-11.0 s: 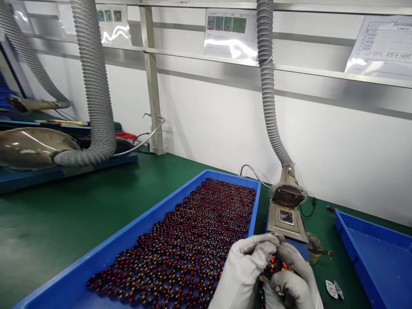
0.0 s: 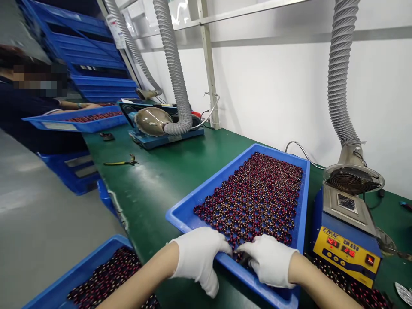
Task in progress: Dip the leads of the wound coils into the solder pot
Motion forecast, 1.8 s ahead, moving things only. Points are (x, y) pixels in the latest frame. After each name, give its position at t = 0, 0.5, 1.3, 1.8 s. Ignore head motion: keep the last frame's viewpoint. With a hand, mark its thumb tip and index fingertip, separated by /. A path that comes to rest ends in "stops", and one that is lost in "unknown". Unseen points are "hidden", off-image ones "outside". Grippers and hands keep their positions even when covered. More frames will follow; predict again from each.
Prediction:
left hand: (212, 300)/(230, 262) (202, 261)/(215, 241) (223, 266)/(232, 249) (223, 266)/(229, 247)
right hand: (252, 265)/(237, 254) (263, 252)/(253, 251) (280, 264)/(274, 260) (275, 284)/(268, 278)

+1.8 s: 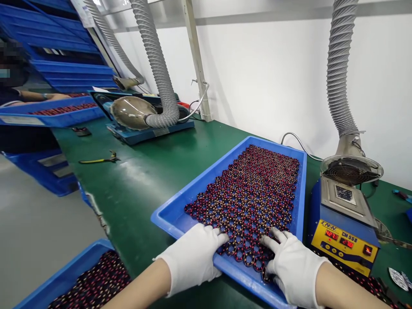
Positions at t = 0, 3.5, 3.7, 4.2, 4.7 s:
small bunch of wound ring coils: hidden (355, 235) (385, 227) (388, 240) (386, 228)
left hand: (217, 268)/(224, 246) (318, 283)/(325, 240) (356, 243)/(380, 211) (369, 243)/(398, 232) (352, 224)/(386, 220)
right hand: (274, 284)/(266, 277) (339, 235)/(339, 226) (402, 230)/(382, 202) (405, 243)/(394, 236) (368, 224)/(358, 202)

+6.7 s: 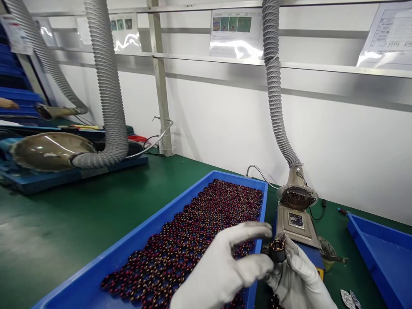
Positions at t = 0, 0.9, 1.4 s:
small bunch of wound ring coils: (277, 250) (286, 243) (285, 251)
left hand: (266, 251)/(272, 238) (257, 239)/(261, 225) (267, 237)/(265, 220)
right hand: (285, 254)/(276, 240) (282, 254)/(291, 246) (282, 261)/(286, 269)

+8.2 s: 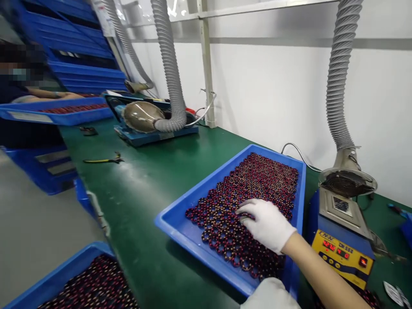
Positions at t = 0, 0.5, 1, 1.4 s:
black ring coil with red and copper windings: hidden hidden (336, 233) (370, 222)
right hand: (243, 220)/(237, 217) (302, 268)/(293, 259) (338, 244)/(331, 217) (366, 230)/(364, 214)

